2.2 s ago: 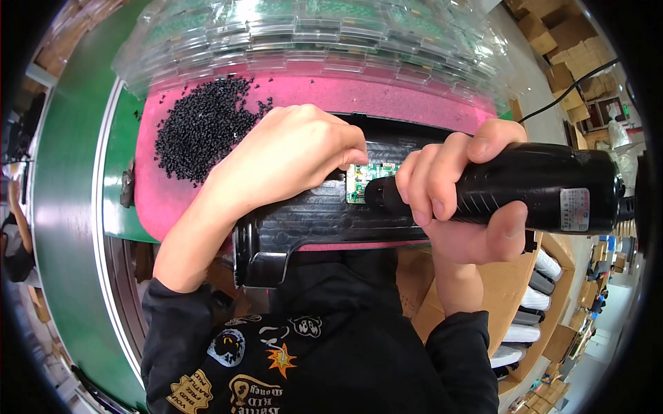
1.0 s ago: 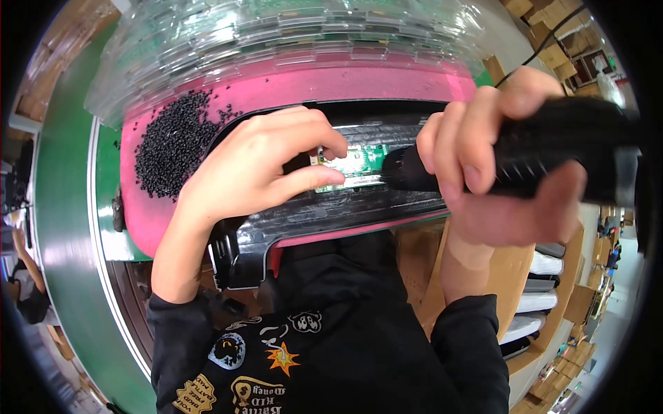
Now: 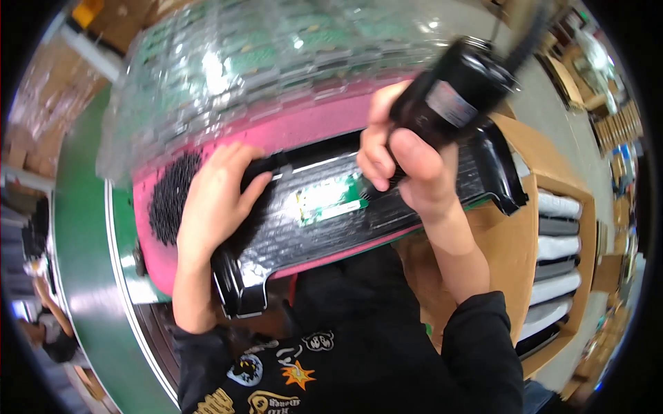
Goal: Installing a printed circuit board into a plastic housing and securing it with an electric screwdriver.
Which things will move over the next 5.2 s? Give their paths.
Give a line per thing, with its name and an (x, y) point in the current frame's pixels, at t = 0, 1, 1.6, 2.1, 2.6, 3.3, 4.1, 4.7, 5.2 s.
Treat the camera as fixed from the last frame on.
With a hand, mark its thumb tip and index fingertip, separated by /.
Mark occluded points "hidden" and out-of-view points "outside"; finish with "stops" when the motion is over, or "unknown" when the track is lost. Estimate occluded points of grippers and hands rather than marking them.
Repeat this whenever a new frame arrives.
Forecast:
black electric screwdriver: (435, 109) (391, 100) stops
black plastic housing: (357, 202) hidden hidden (78, 283) (78, 283) hidden hidden hidden hidden
green circuit board: (331, 199) hidden hidden (83, 279) (83, 279) hidden hidden hidden hidden
black plastic housing: hidden (524, 303) (537, 297) (594, 119) (350, 213) (333, 208) (338, 208) stops
green circuit board: hidden hidden hidden hidden hidden hidden outside (279, 162) (309, 180)
right hand: (392, 127)/(372, 107) (568, 248)/(575, 258) (559, 282)/(555, 284) (577, 204)/(588, 188) (386, 213)/(360, 202) (368, 4)/outside outside (299, 152)/(286, 134) (363, 199)/(354, 143)

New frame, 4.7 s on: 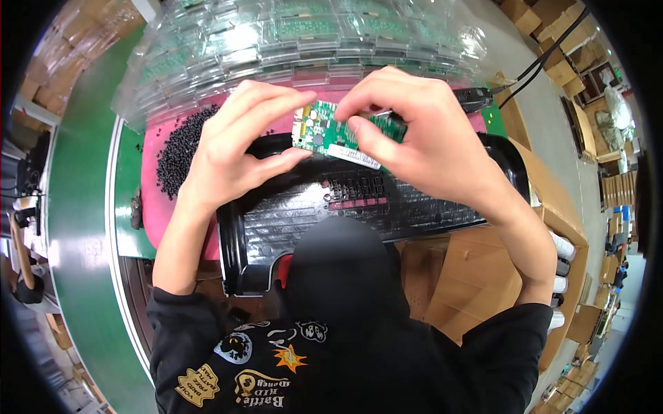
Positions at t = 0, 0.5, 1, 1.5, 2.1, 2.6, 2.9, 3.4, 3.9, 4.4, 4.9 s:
black electric screwdriver: (456, 101) (456, 101) (456, 101) (456, 101) (456, 101) (441, 103) (440, 78) (441, 94) (463, 162) (463, 186) (470, 180)
green circuit board: (342, 135) (364, 162) (354, 192) stops
pinch of small black screws: hidden hidden hidden hidden hidden (256, 134) (252, 133) (329, 154) (332, 173) (318, 181) (319, 191)
left hand: (299, 149)/(311, 95) (317, 190)/(329, 131) (314, 215)/(322, 172) (318, 218)/(322, 175) (313, 200)/(315, 162) (250, 137)/(251, 126) (245, 134)/(245, 124) (305, 153)/(306, 140) (312, 167)/(317, 147) (324, 183)/(333, 149) (327, 199)/(331, 176)
right hand: (358, 130)/(349, 108) (402, 194)/(410, 136) (391, 214)/(387, 171) (392, 214)/(388, 171) (421, 188)/(425, 141) (471, 94)/(477, 81) (459, 49)/(481, 42) (482, 42)/(432, 22) (617, 196)/(550, 80) (607, 270)/(554, 117) (590, 253)/(509, 105)

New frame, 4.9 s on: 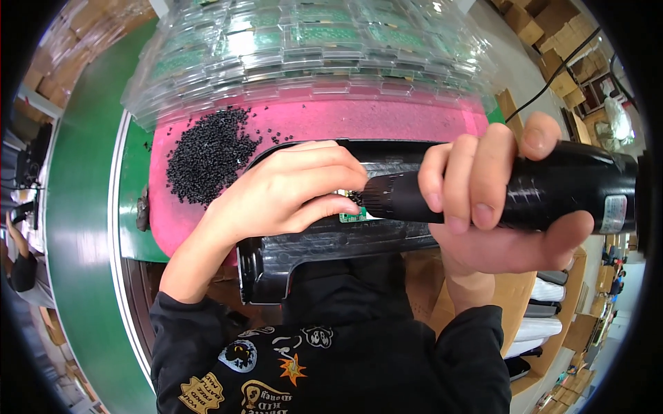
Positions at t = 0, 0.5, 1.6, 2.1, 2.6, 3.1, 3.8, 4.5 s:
black electric screwdriver: (508, 191) (514, 149) (495, 135) (481, 183) (440, 183) (438, 147) (420, 120) (443, 198)
pinch of small black screws: (356, 197) (412, 184) (404, 175) (373, 185) (347, 184) (340, 169) (324, 181) (343, 198)
left hand: (350, 205)/(357, 183) (336, 174)/(340, 167) (334, 207)/(337, 194) (346, 201)/(341, 189) (340, 192)/(338, 177) (333, 176)/(333, 166) (326, 177)/(328, 166) (342, 200)/(344, 185)
right hand: (595, 252)/(539, 130) (552, 148)/(493, 105) (485, 137)/(456, 111) (567, 208)/(512, 130) (570, 249)/(510, 135) (499, 142)/(426, 90) (382, 138)/(367, 102) (566, 224)/(482, 128)

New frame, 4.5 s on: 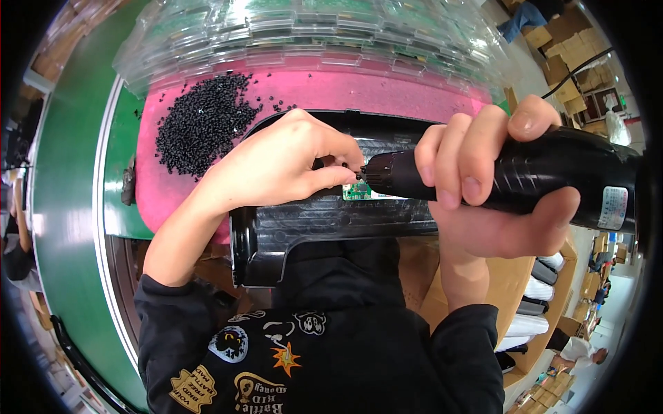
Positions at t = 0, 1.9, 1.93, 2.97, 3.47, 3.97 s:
black electric screwdriver: (508, 176) (533, 209) (534, 210) (502, 145) (486, 106) (475, 101)
black plastic housing: (381, 202) (381, 202) (381, 202) (381, 202) (384, 182) (392, 193)
green circuit board: (368, 189) (368, 189) (368, 189) (368, 189) (376, 183) (385, 209)
pinch of small black screws: (359, 173) (377, 188) (379, 189) hidden hidden hidden
left hand: (349, 177)/(352, 162) (357, 201)/(351, 178) (358, 202)/(353, 178) (348, 169)/(351, 141) (307, 132)/(306, 113) (272, 167)/(267, 155)
right hand: (594, 221)/(526, 112) (602, 273)/(522, 161) (603, 277)/(529, 165) (506, 165)/(468, 127) (529, 93)/(517, 96) unknown

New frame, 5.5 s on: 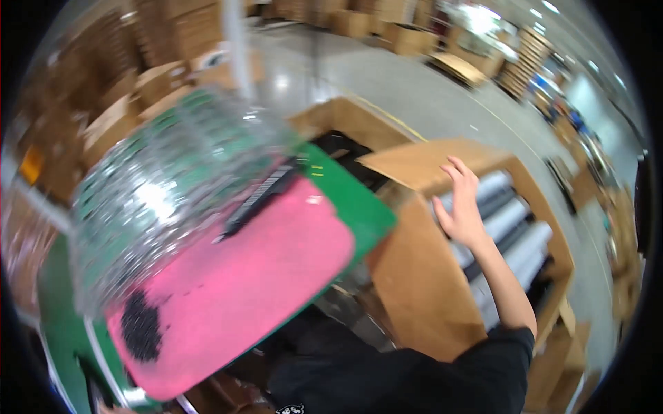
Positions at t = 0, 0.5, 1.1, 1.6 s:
black plastic housing: (497, 246) (497, 246) (500, 253) (520, 302)
left hand: (103, 396)/(94, 394) (105, 335)/(110, 332) outside outside
right hand: (439, 199)/(444, 166) (513, 250)/(527, 246) (499, 238)/(520, 237) (472, 251)/(486, 226)

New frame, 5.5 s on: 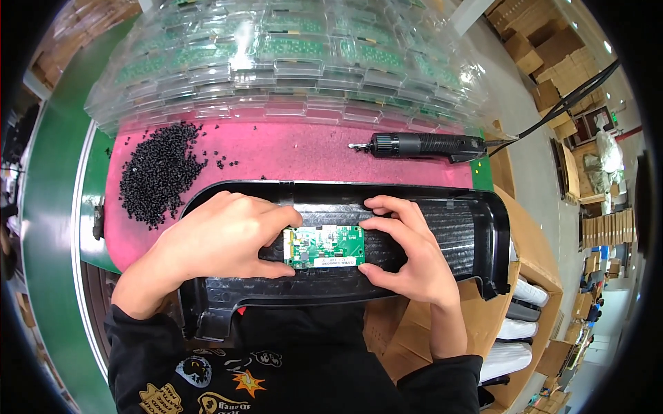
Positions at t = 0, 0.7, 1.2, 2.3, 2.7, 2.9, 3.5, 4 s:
black electric screwdriver: (425, 146) (425, 146) (432, 147) (477, 328) (475, 329) (496, 244) (481, 224) (476, 209)
left hand: (283, 267)/(292, 227) (283, 226)/(277, 197) (226, 169)/(226, 156) (290, 232)/(292, 216) (293, 241)/(300, 223) (286, 240)/(298, 230) (269, 238)/(295, 234) (268, 236)/(298, 233)
right hand: (368, 267)/(366, 225) (379, 257)/(382, 215) (473, 140)/(471, 131) unknown

